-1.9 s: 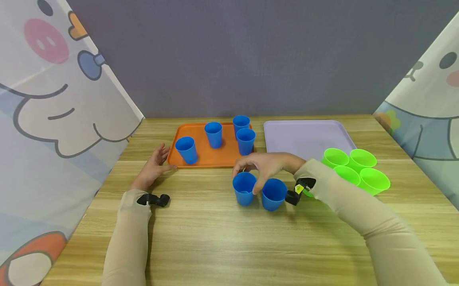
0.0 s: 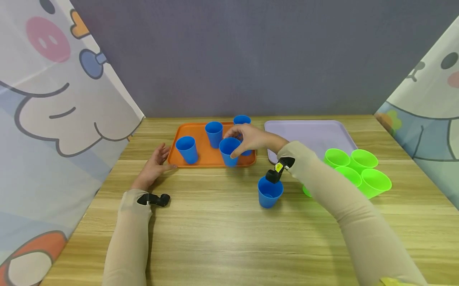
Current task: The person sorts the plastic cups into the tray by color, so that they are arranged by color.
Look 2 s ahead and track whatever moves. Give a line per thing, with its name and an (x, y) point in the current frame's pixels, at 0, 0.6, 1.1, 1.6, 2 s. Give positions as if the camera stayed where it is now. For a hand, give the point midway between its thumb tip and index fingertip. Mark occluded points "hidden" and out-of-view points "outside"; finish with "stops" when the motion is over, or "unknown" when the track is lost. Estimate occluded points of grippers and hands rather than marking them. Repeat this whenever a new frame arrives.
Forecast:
blue plastic cup: (230, 152) (227, 144) (223, 144) (223, 142) hidden
right hand: (227, 148) (222, 141) (219, 140) (219, 137) unknown

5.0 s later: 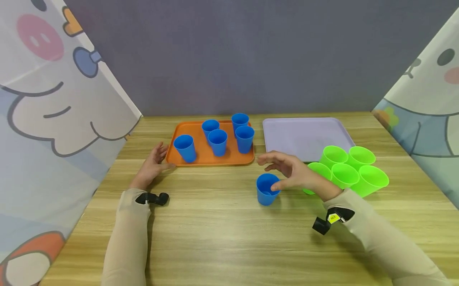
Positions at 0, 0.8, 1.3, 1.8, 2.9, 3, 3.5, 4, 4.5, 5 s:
blue plastic cup: (268, 189) (269, 189) (269, 190) (257, 185) (221, 163) (218, 162) (206, 158) (197, 156) (194, 152) (192, 149)
right hand: (265, 174) (267, 188) (267, 190) (256, 184) (218, 161) (215, 160) (204, 155) (193, 155) (189, 152) (187, 148)

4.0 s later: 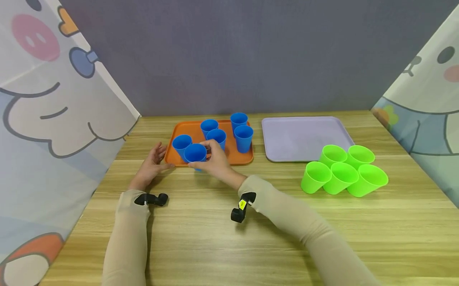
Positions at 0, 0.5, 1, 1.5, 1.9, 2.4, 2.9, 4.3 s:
blue plastic cup: (196, 156) (193, 153) stops
right hand: (191, 156) (188, 152) (186, 148) (186, 145) (189, 145) stops

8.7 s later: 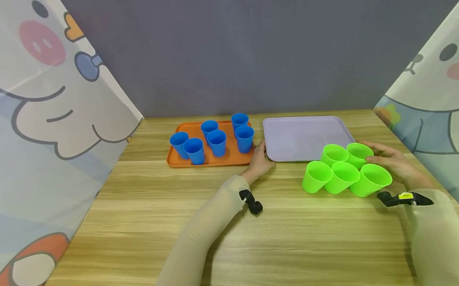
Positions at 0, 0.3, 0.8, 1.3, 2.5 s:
green plastic cup: (359, 154) (358, 154) (362, 151) (364, 138) hidden
right hand: (369, 150) (368, 151) (377, 145) (380, 130) unknown

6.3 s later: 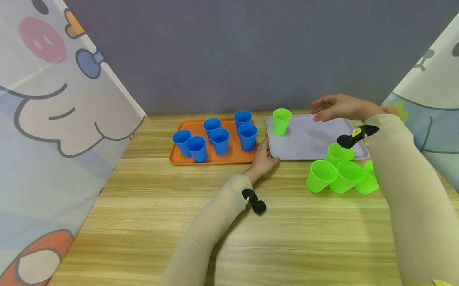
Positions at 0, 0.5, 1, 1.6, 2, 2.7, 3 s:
green plastic cup: (339, 154) (339, 154) (339, 154) (340, 155) (342, 152) (334, 142) (329, 134)
right hand: (315, 110) (333, 134) (347, 149) (347, 155) (350, 151) (344, 135) (338, 129)

